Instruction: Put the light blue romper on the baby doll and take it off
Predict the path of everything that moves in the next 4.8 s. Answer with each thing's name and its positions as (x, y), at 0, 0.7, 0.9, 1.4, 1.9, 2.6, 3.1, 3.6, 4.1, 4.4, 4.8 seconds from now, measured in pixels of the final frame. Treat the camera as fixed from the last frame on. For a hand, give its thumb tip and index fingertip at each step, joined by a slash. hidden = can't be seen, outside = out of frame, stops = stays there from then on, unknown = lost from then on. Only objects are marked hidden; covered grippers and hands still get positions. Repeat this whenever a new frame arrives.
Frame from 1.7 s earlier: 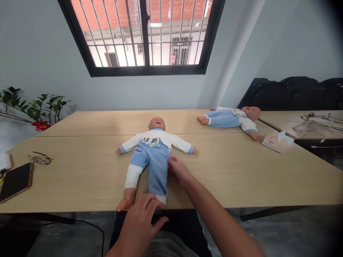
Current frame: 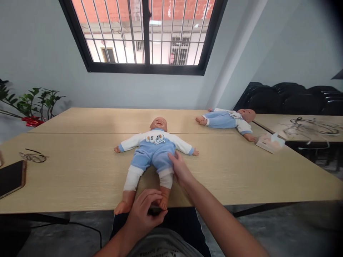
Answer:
baby doll in white top: (154, 150) (157, 143) stops
light blue romper: hidden (157, 148) (156, 147) (156, 150) (156, 151) (156, 152) (161, 156) stops
left hand: (162, 206)/(161, 198) (136, 165)/(137, 160) (138, 163)/(140, 162) (138, 187)/(143, 184) (169, 193)/(173, 188) (168, 188)/(170, 184) (147, 143)/(145, 142) (146, 140)/(146, 142) (147, 144)/(148, 141) (142, 142)/(142, 139) (140, 141)/(139, 141)

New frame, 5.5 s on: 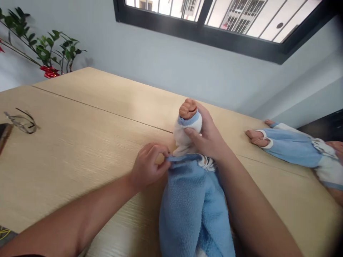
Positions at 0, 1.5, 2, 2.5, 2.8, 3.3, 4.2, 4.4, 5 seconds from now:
baby doll in white top: (194, 170) (195, 172) (194, 170) (197, 169) (197, 170) (204, 180) (217, 193) stops
light blue romper: (196, 200) (196, 201) (194, 199) (193, 198) (192, 197) (199, 212) (217, 231) (218, 231) (215, 228)
left hand: (166, 157)/(167, 157) (174, 167)/(170, 155) (166, 162)/(167, 153) (155, 144)/(155, 141) (155, 145)/(154, 141) (176, 149)/(176, 142) (239, 182)/(236, 175) (242, 190)/(231, 186) (229, 177)/(233, 173)
right hand: (184, 128)/(185, 105) (165, 134)/(172, 143) unknown

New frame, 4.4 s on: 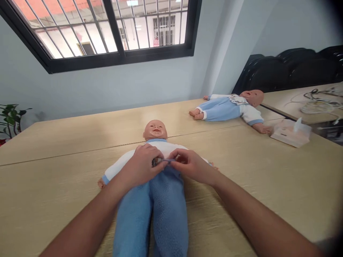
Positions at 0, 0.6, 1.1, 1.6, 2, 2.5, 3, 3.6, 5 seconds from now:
left hand: (166, 161)/(162, 162) (161, 156)/(163, 152) (159, 156)/(162, 153) (163, 157)/(165, 153) (155, 151)/(161, 149) (161, 153)/(163, 154) (156, 149)/(157, 153) (171, 167)/(168, 156) (170, 169)/(168, 159)
right hand: (169, 162)/(169, 162) (178, 156)/(175, 156) (174, 162)/(175, 160) (178, 157)/(174, 153) (191, 170)/(188, 153) (192, 141)/(200, 117) (176, 165)/(165, 158) (173, 156)/(173, 160) (172, 162)/(178, 167)

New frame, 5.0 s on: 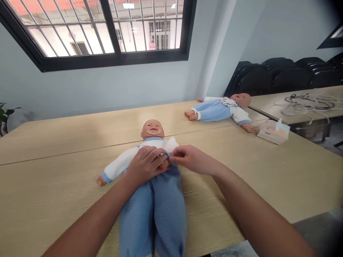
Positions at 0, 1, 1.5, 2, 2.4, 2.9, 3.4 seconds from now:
baby doll in white top: (153, 173) (158, 175) (159, 164) (160, 162) (164, 165) stops
light blue romper: (153, 200) (155, 203) (155, 189) stops
left hand: (168, 165)/(166, 155) (177, 185)/(182, 182) (149, 143)/(149, 136) (147, 142)/(147, 135) (155, 150)/(154, 143) (158, 153)/(155, 144) (153, 150)/(153, 144)
right hand: (170, 158)/(175, 162) (183, 145)/(183, 149) (180, 144)/(175, 150) (178, 151)/(172, 153) (178, 155)/(176, 157) (183, 170)/(180, 168) (186, 162)/(188, 162)

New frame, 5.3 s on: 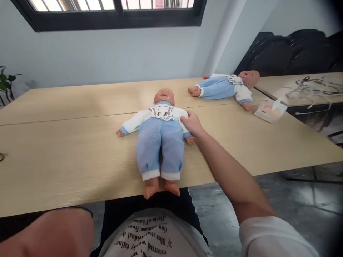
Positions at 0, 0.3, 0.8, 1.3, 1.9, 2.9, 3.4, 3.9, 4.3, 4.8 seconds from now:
baby doll in white top: (161, 127) (162, 126) (162, 124) (162, 125) (162, 127) (164, 126) (164, 126) (131, 114) (104, 103) (67, 98)
light blue romper: (161, 141) (161, 141) (161, 137) (160, 138) (161, 140) (162, 141) (164, 140) (138, 119) (112, 107) (76, 102)
right hand: (182, 118)/(180, 114) (182, 114)/(180, 113) (174, 175)/(171, 172) (165, 176)/(163, 175) (179, 140)/(179, 139) (190, 123)/(190, 115) unknown

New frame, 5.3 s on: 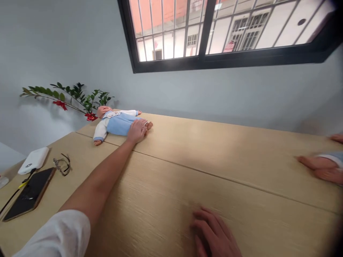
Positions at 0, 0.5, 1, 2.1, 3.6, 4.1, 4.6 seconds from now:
baby doll in white top: (328, 164) (328, 164) outside outside hidden outside outside
light blue romper: (338, 158) (338, 158) outside outside hidden outside outside
left hand: (147, 128)/(149, 123) (230, 216)/(237, 217) (228, 212)/(226, 211) (220, 203)/(225, 203) outside (242, 202)/(244, 194) (234, 210)/(238, 193)
right hand: (197, 239)/(188, 228) (254, 222)/(247, 220) (329, 190)/outside (288, 210)/(279, 199) unknown

